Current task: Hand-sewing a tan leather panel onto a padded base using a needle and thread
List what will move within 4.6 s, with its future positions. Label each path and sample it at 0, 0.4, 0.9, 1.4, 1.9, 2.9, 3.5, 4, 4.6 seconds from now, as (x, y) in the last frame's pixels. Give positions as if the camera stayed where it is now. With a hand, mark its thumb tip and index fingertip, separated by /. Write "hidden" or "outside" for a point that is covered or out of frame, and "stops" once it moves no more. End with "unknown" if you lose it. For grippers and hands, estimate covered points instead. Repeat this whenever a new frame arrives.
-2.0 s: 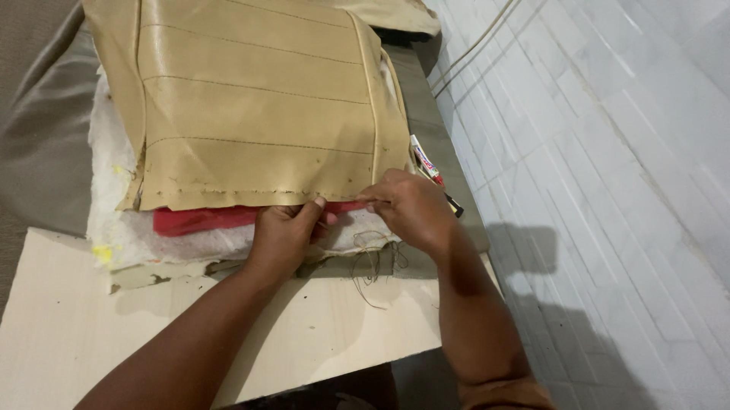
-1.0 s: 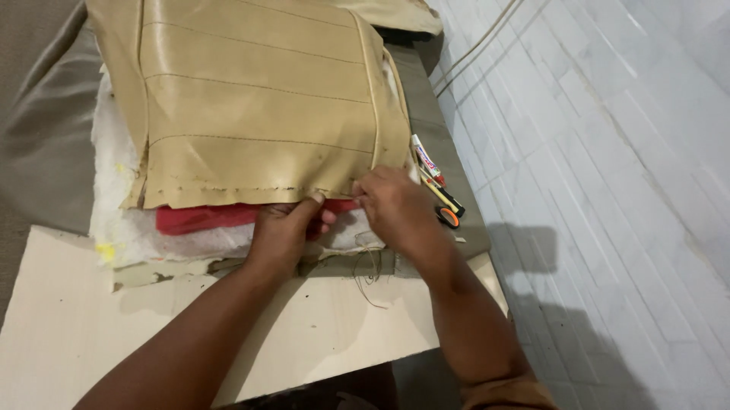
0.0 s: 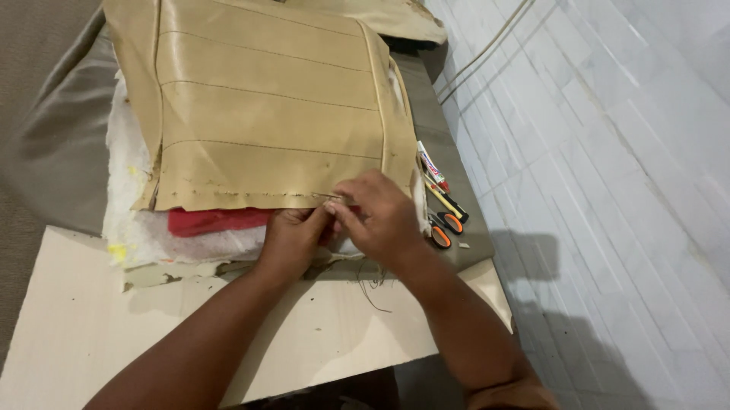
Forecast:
tan leather panel: (268, 105) (268, 107) (268, 106) (269, 104) (269, 104) (287, 107) (293, 105) (282, 105) (279, 106)
sewing needle with brown thread: (328, 196) (335, 201) (364, 195) (357, 235) (340, 230) stops
right hand: (328, 202)/(332, 188) (337, 211)/(342, 209) (386, 167)/(374, 181) (363, 253)/(362, 247) (342, 241)/(342, 239) (344, 237)/(345, 239) (343, 237)/(346, 241) (342, 239)/(343, 240) (350, 241)/(345, 236)

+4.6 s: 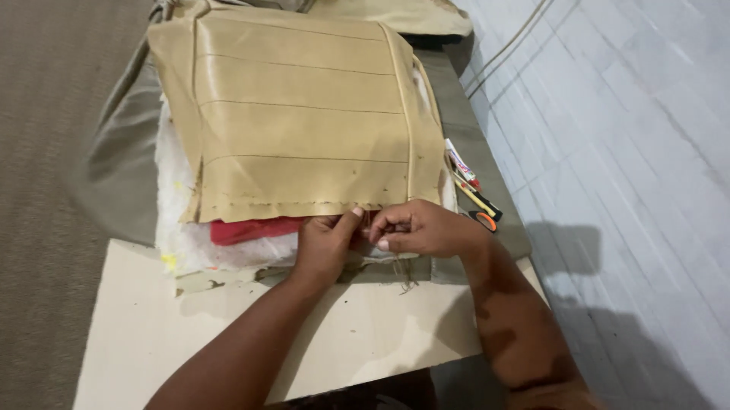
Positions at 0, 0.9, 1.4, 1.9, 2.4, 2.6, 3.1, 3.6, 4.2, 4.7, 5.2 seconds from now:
sewing needle with brown thread: (370, 232) (373, 218) (382, 246) (374, 215) (389, 297) (383, 211) (385, 207) (384, 206) (374, 208) (370, 205) (378, 206)
right hand: (377, 245)/(373, 240) (372, 226)/(377, 226) (402, 286)/(399, 285) (373, 213)/(377, 207) (396, 309)/(394, 302) (403, 213)/(385, 211) (401, 208)/(390, 209) (399, 208)/(390, 206) (390, 212)/(378, 203) (375, 208)/(374, 196) (388, 209)/(392, 206)

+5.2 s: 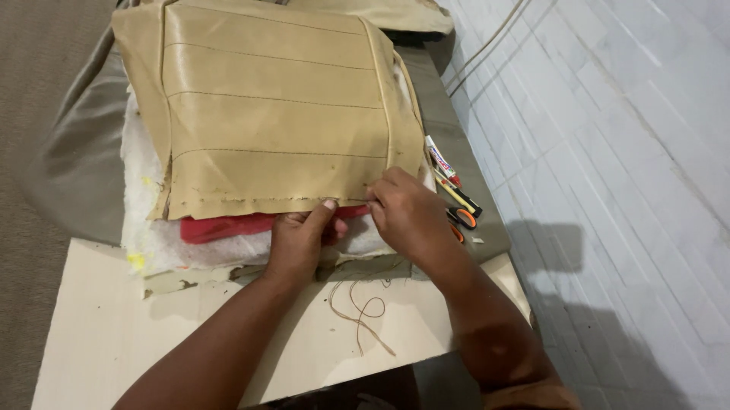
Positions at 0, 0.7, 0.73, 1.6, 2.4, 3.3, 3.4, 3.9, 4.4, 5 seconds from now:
tan leather panel: (274, 108) (273, 111) (271, 112) (285, 109) stops
sewing needle with brown thread: (359, 202) (340, 203) (339, 203) (339, 200) (364, 207) (360, 204) (398, 197) (394, 189) (387, 200) (375, 201)
left hand: (334, 210)/(341, 227) (331, 208)/(338, 225) (331, 208)/(338, 224) (333, 204)/(342, 221) (333, 204)/(342, 220) (331, 204)/(342, 221) (326, 200)/(338, 220) (348, 202)/(347, 216) stops
right hand: (370, 204)/(374, 201) (345, 205)/(350, 196) (345, 204)/(350, 195) (345, 195)/(344, 188) (363, 207)/(370, 183) (366, 198)/(368, 201) (419, 192)/(420, 193) (407, 202)/(397, 186) (411, 200)/(393, 205) (389, 202)/(380, 202)

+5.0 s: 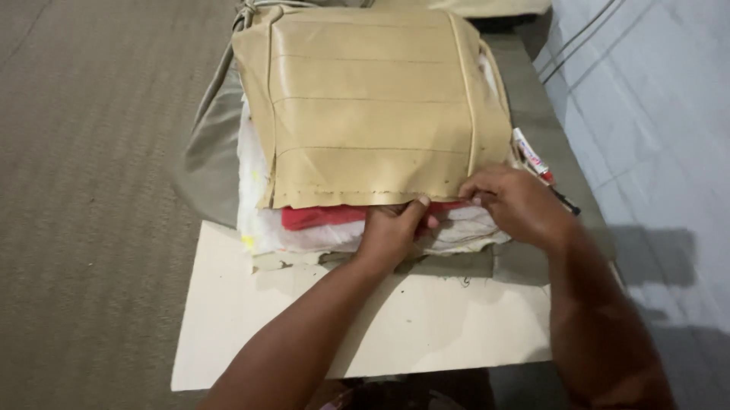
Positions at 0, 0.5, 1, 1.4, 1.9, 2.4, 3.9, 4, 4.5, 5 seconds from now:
sewing needle with brown thread: (459, 198) (423, 194) (477, 188) (446, 211) (426, 209) (437, 201) (479, 200) (481, 201) (468, 200) (458, 199)
right hand: (474, 200)/(463, 200) (427, 196)/(428, 188) (483, 188)/(486, 175) (455, 230)/(456, 227) (423, 225)/(429, 213) (441, 206)/(443, 199) (494, 205)/(487, 201) (494, 207)/(488, 202) (479, 207)/(476, 199) (462, 202)/(466, 188)

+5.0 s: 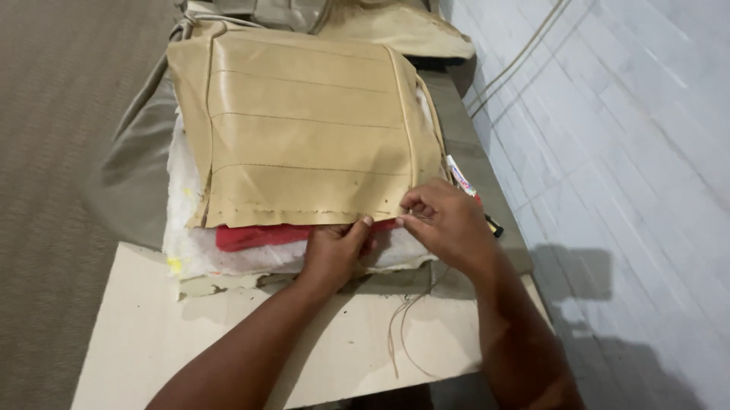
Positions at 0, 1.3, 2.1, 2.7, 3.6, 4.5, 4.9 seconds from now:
sewing needle with brown thread: (395, 216) (385, 221) (382, 224) (372, 226) (404, 220) (382, 216) (383, 219)
right hand: (398, 219)/(402, 207) (391, 222)/(393, 213) (382, 231)/(393, 232) (374, 228)/(388, 227) (414, 225)/(412, 224) (388, 218)/(385, 217) (395, 221)/(393, 219)

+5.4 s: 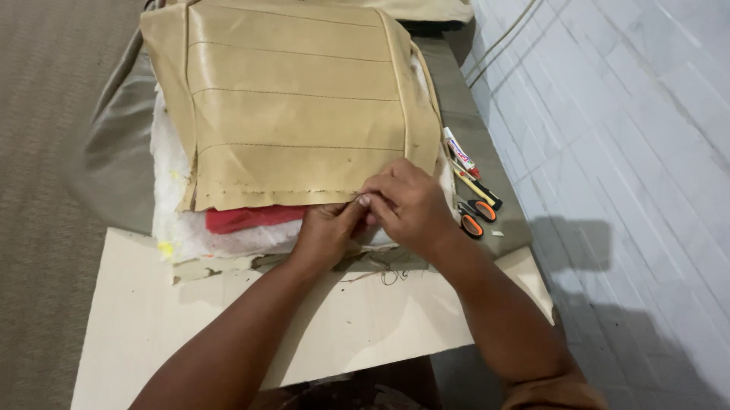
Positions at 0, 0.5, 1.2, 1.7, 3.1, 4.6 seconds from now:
sewing needle with brown thread: (358, 194) (410, 177) (372, 227) (370, 211) (378, 191) (367, 192)
left hand: (367, 201)/(372, 211) (364, 205)/(369, 212) (353, 196)/(364, 218) (352, 193)/(364, 216) (356, 204)/(362, 216) (351, 199)/(354, 216)
right hand: (362, 195)/(361, 189) (411, 191)/(411, 181) (377, 267)/(373, 261) (371, 204)/(371, 204) (401, 191)/(390, 191) (382, 191)/(372, 187)

